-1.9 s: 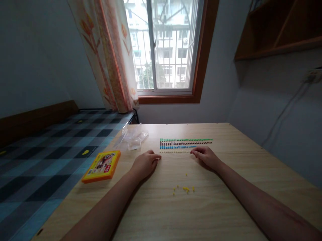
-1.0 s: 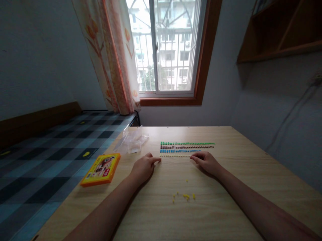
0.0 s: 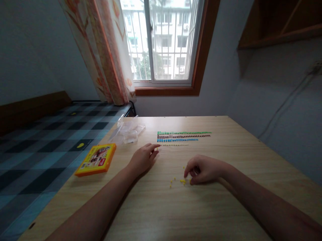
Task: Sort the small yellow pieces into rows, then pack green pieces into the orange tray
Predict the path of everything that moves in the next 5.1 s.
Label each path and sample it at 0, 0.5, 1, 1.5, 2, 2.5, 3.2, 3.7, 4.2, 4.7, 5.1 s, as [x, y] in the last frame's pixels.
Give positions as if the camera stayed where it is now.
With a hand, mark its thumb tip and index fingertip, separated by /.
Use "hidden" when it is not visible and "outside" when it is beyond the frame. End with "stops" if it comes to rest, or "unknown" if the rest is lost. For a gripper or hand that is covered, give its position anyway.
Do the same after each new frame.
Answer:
small yellow piece: [183, 181] [183, 182] [183, 180] [180, 169] [176, 168] [162, 161] [163, 161] [162, 160] [159, 149] stops
small yellow piece: [189, 181] [189, 181] [189, 181] [189, 181] [189, 181] [189, 181] [188, 180] [186, 171] [184, 158] stops
left hand: [157, 152]/[161, 147] [157, 151]/[160, 146] [157, 151]/[160, 147] [171, 166]/[171, 169] [176, 170]/[177, 171] [160, 161]/[160, 163] [161, 160]/[160, 163] [161, 160]/[161, 164] [163, 158]/[160, 153] [161, 155]/[160, 153] [160, 154]/[159, 150]
right hand: [192, 184]/[185, 180] [187, 184]/[182, 181] [186, 182]/[182, 182] [180, 171]/[180, 170] [177, 170]/[176, 169] [192, 178]/[188, 180] [193, 179]/[189, 182] [190, 173]/[188, 175] [187, 158]/[186, 160] stops

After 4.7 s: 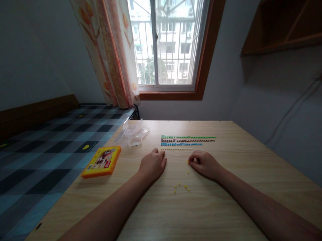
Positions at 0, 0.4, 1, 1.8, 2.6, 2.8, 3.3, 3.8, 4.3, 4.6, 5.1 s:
small yellow piece: [189, 163] [188, 162] [188, 163] [188, 162] [177, 160] [170, 155] [165, 153] stops
left hand: [165, 159]/[164, 157] [164, 158]/[164, 153] [163, 156]/[164, 156] [159, 153]/[161, 146] [153, 149]/[153, 142] [152, 149]/[153, 142] [154, 151]/[153, 142] [155, 151]/[153, 142] [156, 151]/[156, 145] [168, 167]/[171, 170] [174, 185]/[178, 185]
right hand: [191, 162]/[190, 165] [191, 162]/[190, 165] [190, 162]/[189, 164] [190, 163]/[189, 166] [180, 161]/[176, 162] [173, 155]/[169, 156] [169, 154]/[165, 154] [169, 154]/[165, 153] [174, 150]/[169, 150] [179, 160]/[175, 161] [191, 173]/[190, 175]

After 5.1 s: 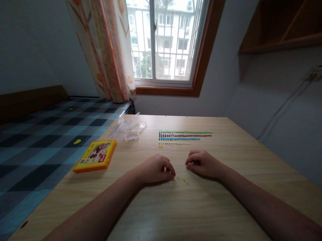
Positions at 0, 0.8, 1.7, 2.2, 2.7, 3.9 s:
small yellow piece: [184, 180] [184, 180] [184, 177] [183, 171] [182, 170] [165, 148]
left hand: [172, 178]/[176, 178] [170, 180]/[174, 181] [168, 179]/[172, 180] [169, 178]/[172, 180] [169, 179]/[172, 179] [152, 140]/[156, 145]
right hand: [189, 167]/[187, 169] [188, 170]/[186, 172] [184, 175]/[183, 178] [184, 171]/[184, 174] [184, 168]/[182, 169] [167, 148]/[166, 149]

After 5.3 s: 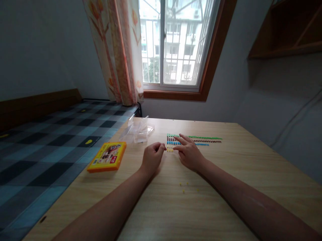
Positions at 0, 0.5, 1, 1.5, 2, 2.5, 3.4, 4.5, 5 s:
small yellow piece: hidden hidden [196, 172] [187, 165] [190, 168] [184, 165] [175, 151] stops
left hand: [164, 145]/[166, 151] [167, 147]/[168, 155] stops
right hand: [181, 152]/[172, 151] [192, 159]/[188, 162] [200, 172]/[199, 173] [192, 163]/[188, 167] [195, 169]/[192, 171] [190, 164]/[187, 168] [176, 151]/[174, 152] [186, 170]/[184, 171] [191, 179]/[189, 184]

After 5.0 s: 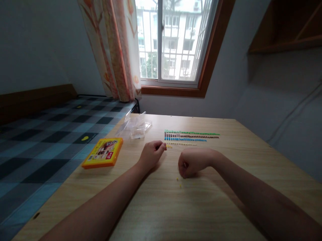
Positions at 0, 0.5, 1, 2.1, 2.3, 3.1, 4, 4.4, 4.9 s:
small yellow piece: [184, 177] [175, 147] stops
small yellow piece: [177, 179] [177, 179] [177, 179] [177, 179] [177, 178] [175, 148] stops
right hand: [188, 175]/[185, 179] [176, 147]/[174, 149] [176, 147]/[173, 149] [181, 182]/[176, 178] [181, 178]/[177, 178] [177, 147]/[175, 149] [179, 153]/[178, 153] [185, 187]/[183, 186] [181, 184]/[177, 184]

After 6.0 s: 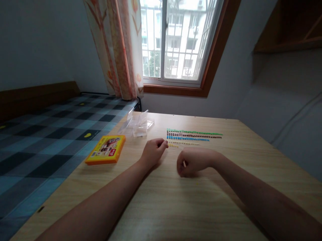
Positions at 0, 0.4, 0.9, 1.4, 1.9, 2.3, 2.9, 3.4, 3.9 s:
small yellow piece: [181, 176] [181, 147] stops
small yellow piece: [197, 185] [197, 185] [197, 185] [197, 184] [197, 185] [196, 176] [190, 177] [191, 173] [192, 170]
right hand: [185, 173]/[181, 176] [183, 149]/[181, 150] [185, 148]/[182, 148] [203, 185]/[200, 184] [203, 186]/[204, 184] [205, 175]/[201, 177] [197, 176]/[195, 178] [197, 171]/[193, 175] [195, 167]/[194, 172]

